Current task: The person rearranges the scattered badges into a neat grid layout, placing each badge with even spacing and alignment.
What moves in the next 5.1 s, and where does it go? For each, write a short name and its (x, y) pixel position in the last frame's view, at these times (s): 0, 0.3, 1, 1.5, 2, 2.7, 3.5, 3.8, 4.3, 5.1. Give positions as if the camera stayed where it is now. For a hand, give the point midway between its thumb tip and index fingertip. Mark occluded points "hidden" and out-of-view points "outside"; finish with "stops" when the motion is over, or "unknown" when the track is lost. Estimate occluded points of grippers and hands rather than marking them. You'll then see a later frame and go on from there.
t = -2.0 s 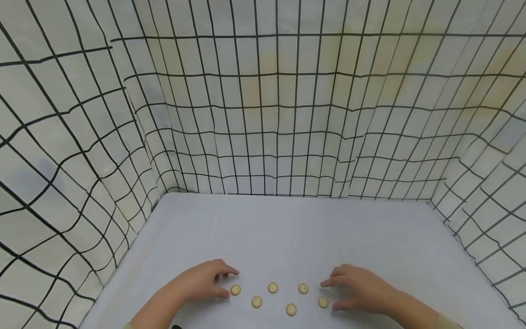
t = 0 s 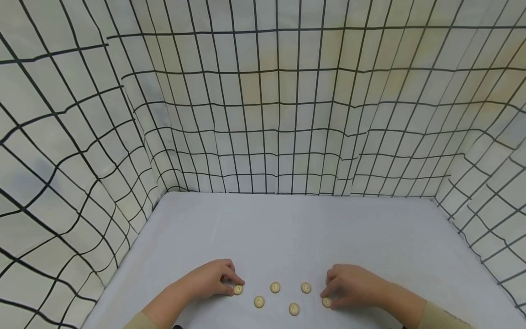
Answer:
round gold badge: (327, 302) (328, 297) (322, 273) (311, 259) (299, 246) (281, 230) (273, 222) stops
right hand: (315, 301) (316, 297) (310, 274) (299, 259) (287, 246) (272, 230) (263, 222) (262, 222) (265, 222) (278, 229)

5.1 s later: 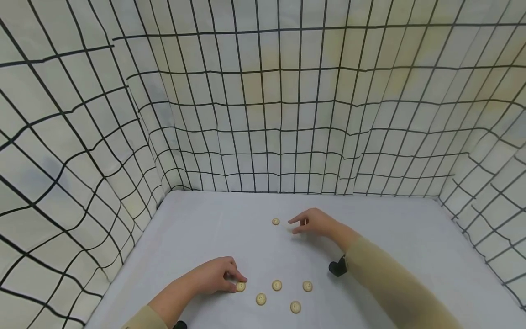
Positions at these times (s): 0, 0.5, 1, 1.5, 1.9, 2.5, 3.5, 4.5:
round gold badge: (307, 286) (307, 286) (307, 286) (307, 286) (307, 286) (307, 286) (308, 251) (302, 222)
right hand: (280, 228) (296, 254) (300, 271) (296, 283) (295, 285) (296, 285) (296, 251) (291, 223)

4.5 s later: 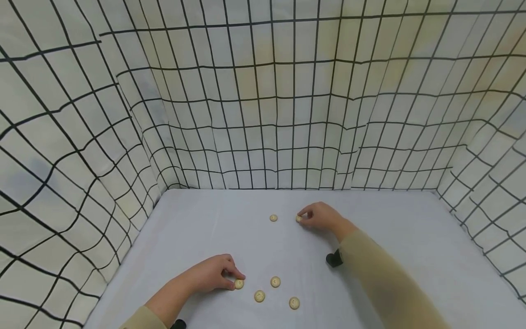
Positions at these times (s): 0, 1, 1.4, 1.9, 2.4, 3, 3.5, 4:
right hand: (289, 219) (287, 216) (288, 217) (290, 218) (291, 232) (284, 265) (283, 292) (281, 302)

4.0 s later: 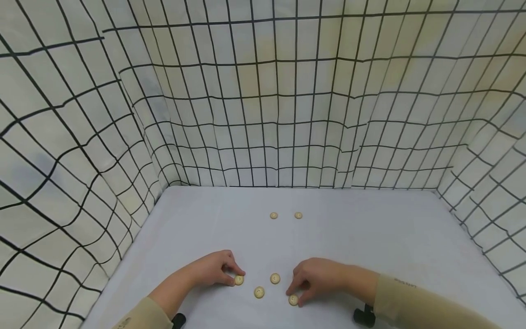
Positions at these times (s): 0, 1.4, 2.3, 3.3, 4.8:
round gold badge: (293, 300) (301, 280) (322, 228) (323, 214) (323, 215)
right hand: (281, 298) (290, 280) (311, 229) (312, 216) (287, 239)

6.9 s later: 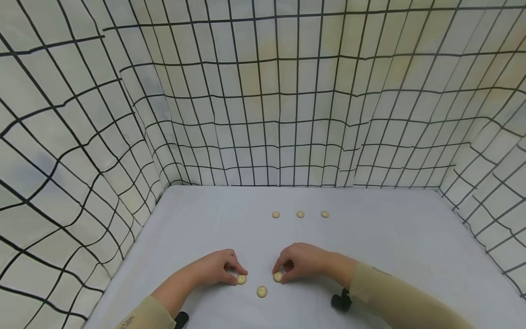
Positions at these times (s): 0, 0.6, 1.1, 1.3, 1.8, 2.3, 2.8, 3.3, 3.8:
round gold badge: (278, 276) (287, 263) (306, 243) (312, 236) (327, 228) stops
right hand: (268, 276) (277, 263) (294, 243) (301, 238) (315, 229) (319, 227) (317, 229) (317, 228) (312, 228)

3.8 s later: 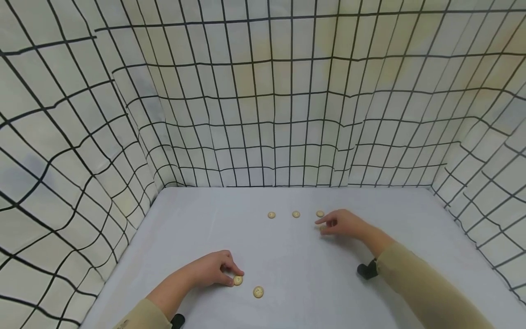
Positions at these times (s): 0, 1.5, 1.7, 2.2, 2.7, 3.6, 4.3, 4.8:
round gold badge: (258, 292) (258, 292) (258, 292) (258, 292) (258, 293) (273, 268) (291, 237) (297, 227)
right hand: (308, 228) (253, 284) (248, 289) (247, 291) (248, 292) (263, 267) (280, 238) (286, 228)

